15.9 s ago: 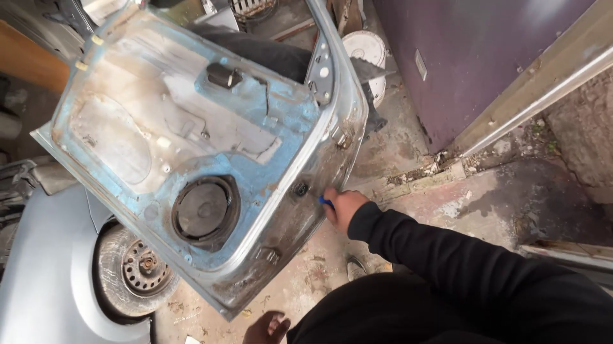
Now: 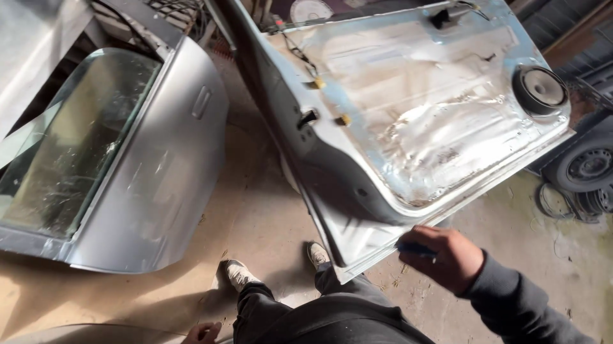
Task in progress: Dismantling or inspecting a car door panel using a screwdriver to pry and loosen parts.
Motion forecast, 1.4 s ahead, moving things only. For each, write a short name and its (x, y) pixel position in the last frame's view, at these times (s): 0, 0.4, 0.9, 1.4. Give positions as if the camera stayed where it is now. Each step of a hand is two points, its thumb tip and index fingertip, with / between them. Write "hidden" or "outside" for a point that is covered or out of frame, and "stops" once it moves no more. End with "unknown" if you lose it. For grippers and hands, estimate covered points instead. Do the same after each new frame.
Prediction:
blue-handled screwdriver: (410, 247) (460, 177) (443, 166) (436, 170)
left hand: (223, 323)/(220, 337) (284, 272)/(274, 257) (422, 210)/(413, 185) (407, 195)/(390, 182)
right hand: (405, 260)/(401, 250) (472, 182)/(460, 168) (455, 168)/(450, 165) (448, 173)/(447, 173)

